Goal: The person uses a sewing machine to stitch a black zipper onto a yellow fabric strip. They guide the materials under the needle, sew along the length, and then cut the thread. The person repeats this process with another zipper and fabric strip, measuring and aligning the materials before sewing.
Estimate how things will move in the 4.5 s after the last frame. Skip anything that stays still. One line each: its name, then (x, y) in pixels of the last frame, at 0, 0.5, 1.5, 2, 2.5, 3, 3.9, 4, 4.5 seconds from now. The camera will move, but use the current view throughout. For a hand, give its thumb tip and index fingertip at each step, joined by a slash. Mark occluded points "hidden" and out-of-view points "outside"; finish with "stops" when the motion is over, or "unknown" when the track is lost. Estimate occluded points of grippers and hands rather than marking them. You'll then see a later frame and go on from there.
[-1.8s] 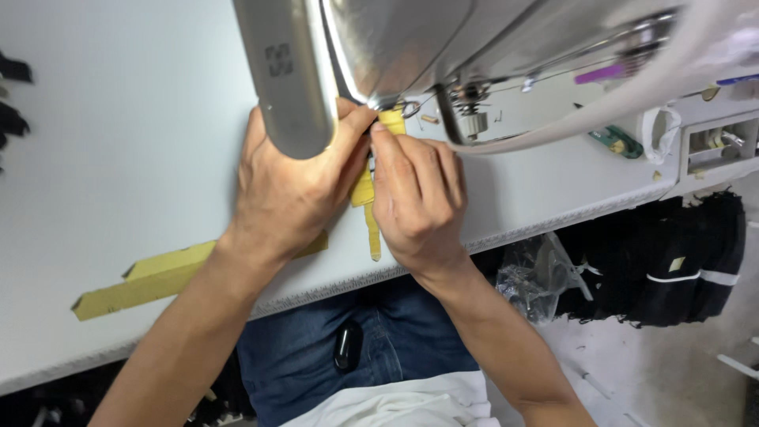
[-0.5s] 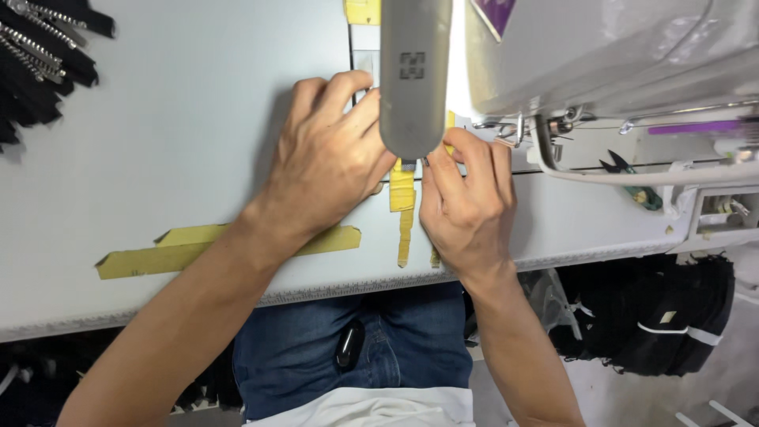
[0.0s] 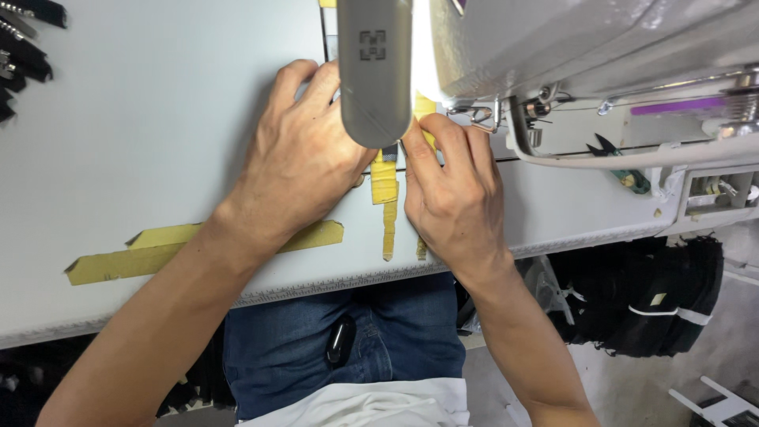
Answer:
black metal-toothed zipper with fabric backing: (390, 151) (398, 112) (392, 120) (402, 103) (399, 93) (398, 102) (394, 85) (394, 83) (392, 74)
left hand: (365, 107)/(367, 129) (386, 112)/(394, 93) (385, 124)/(392, 89) (380, 120)/(373, 107) (377, 115)/(370, 102) (384, 109)/(394, 78) (379, 110)/(391, 89) (382, 132)/(387, 105) (351, 56)/(363, 46)
right hand: (419, 137)/(401, 118) (421, 140)/(404, 112) (387, 149)/(396, 94) (406, 155)/(419, 106) (390, 151)/(401, 106) (388, 150)/(402, 108) (388, 146)/(401, 98) (387, 146)/(401, 94) (392, 149)/(422, 102)

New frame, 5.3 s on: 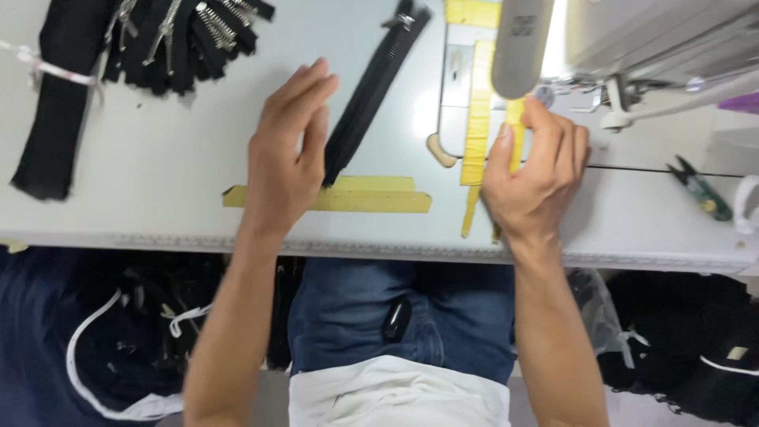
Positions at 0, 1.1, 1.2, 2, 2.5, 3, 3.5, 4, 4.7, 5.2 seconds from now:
black metal-toothed zipper with fabric backing: (372, 93) (365, 177) (361, 181) (346, 191) (344, 190) (347, 191) (340, 192) (345, 192) (347, 207) (353, 231)
left hand: (322, 111)/(332, 78) (303, 216)/(320, 197) (297, 220)/(315, 200) (369, 221)/(360, 188) (297, 219)/(284, 192) (316, 206)/(310, 183) (270, 210)/(265, 188) (289, 211)/(289, 201) (316, 207)/(315, 207) (309, 225)/(331, 220)
right hand: (514, 126)/(530, 101) (459, 178)/(460, 161) (415, 210)/(418, 187) (393, 227)/(395, 189) (377, 228)/(391, 185) (379, 225)/(389, 183) (382, 226)/(391, 184) (383, 224)/(388, 184) (400, 207)/(399, 196) (424, 236)/(417, 224)

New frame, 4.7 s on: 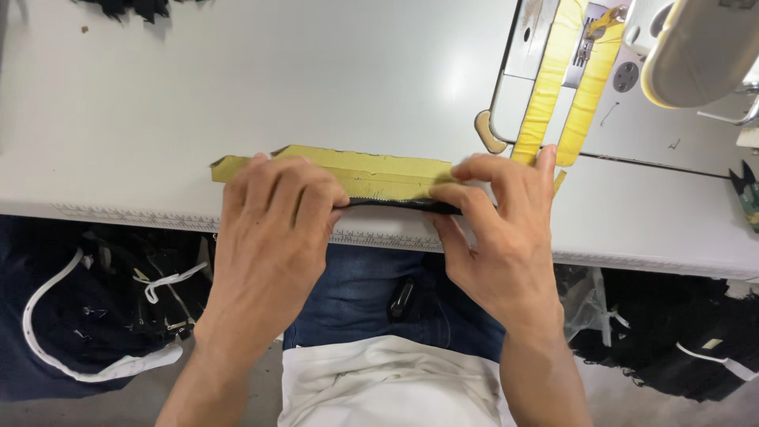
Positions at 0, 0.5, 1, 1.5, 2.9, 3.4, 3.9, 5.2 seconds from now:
black metal-toothed zipper with fabric backing: (374, 203) (389, 246) (272, 317) (252, 285) hidden hidden hidden hidden
black metal-toothed zipper: hidden hidden hidden hidden (446, 93) (422, 155) (422, 155) (401, 172)
left hand: (334, 199)/(334, 202) (336, 240)/(364, 233) (243, 325)/(246, 310) (254, 311)/(249, 307) (389, 102)/(381, 85) (530, 325)/(564, 322) (441, 271)/(456, 253) (392, 205)/(412, 178)
right hand: (436, 206)/(440, 196) (472, 254)/(465, 239) (368, 291)/(335, 296) (269, 259)/(247, 243) (407, 312)/(394, 334) unknown

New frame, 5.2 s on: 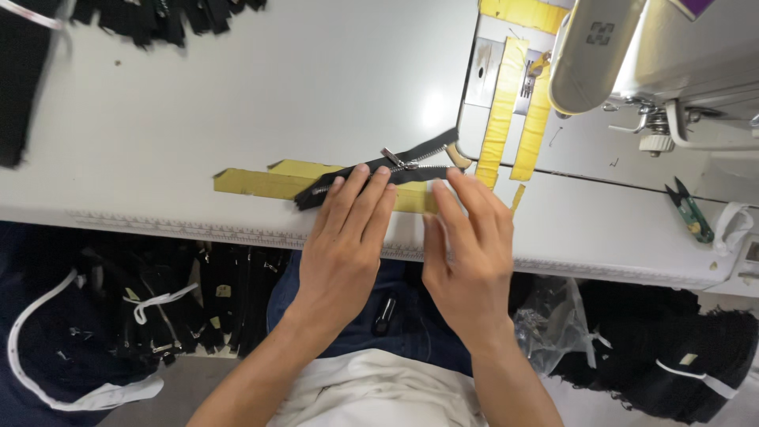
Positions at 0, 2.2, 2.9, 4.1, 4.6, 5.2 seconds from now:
black metal-toothed zipper: (377, 170) (359, 181) (363, 179) (410, 88) stops
black fabric strip: hidden hidden hidden (11, 62) (433, 298) (398, 205)
right hand: (436, 212)/(435, 186) (410, 190)/(411, 160) (416, 186)/(418, 162) (453, 227)/(461, 208) (436, 304)/(425, 280) (499, 213)/(483, 209)

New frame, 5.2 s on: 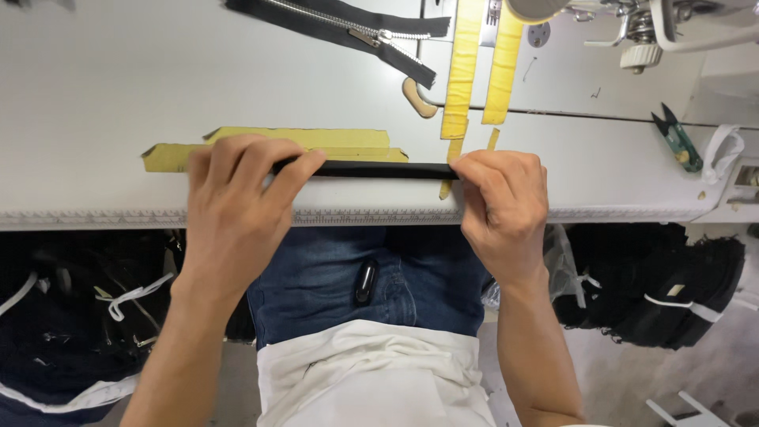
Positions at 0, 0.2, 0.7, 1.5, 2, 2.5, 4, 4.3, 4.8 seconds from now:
black fabric strip: (362, 170) (373, 173) (375, 172) (380, 171) (379, 173) (378, 164) (379, 172) stops
left hand: (271, 155)/(314, 158) (286, 161)/(314, 164) (286, 166)/(314, 160) unknown
right hand: (473, 167)/(455, 164) (478, 173)/(461, 169) (489, 180)/(467, 168) (481, 194)/(461, 169) (477, 198)/(461, 172) (478, 198)/(464, 170) (482, 214)/(467, 176) (477, 213)/(447, 168) (501, 217)/(483, 171)

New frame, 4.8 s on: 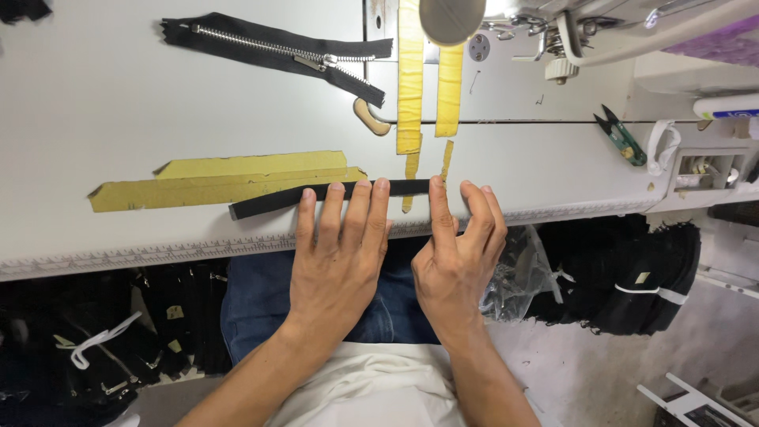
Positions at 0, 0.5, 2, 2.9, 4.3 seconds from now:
black fabric strip: (336, 190) (331, 191) (340, 189) (338, 191) (404, 279)
left hand: (388, 218)/(383, 181) (393, 214)/(395, 178) (289, 214)/(275, 181) (257, 198)/(247, 190) (385, 294)/(387, 282)
right hand: (461, 222)/(438, 180) (443, 220)/(428, 181) (425, 214)/(404, 185) (415, 214)/(400, 189) (443, 274)/(437, 257)

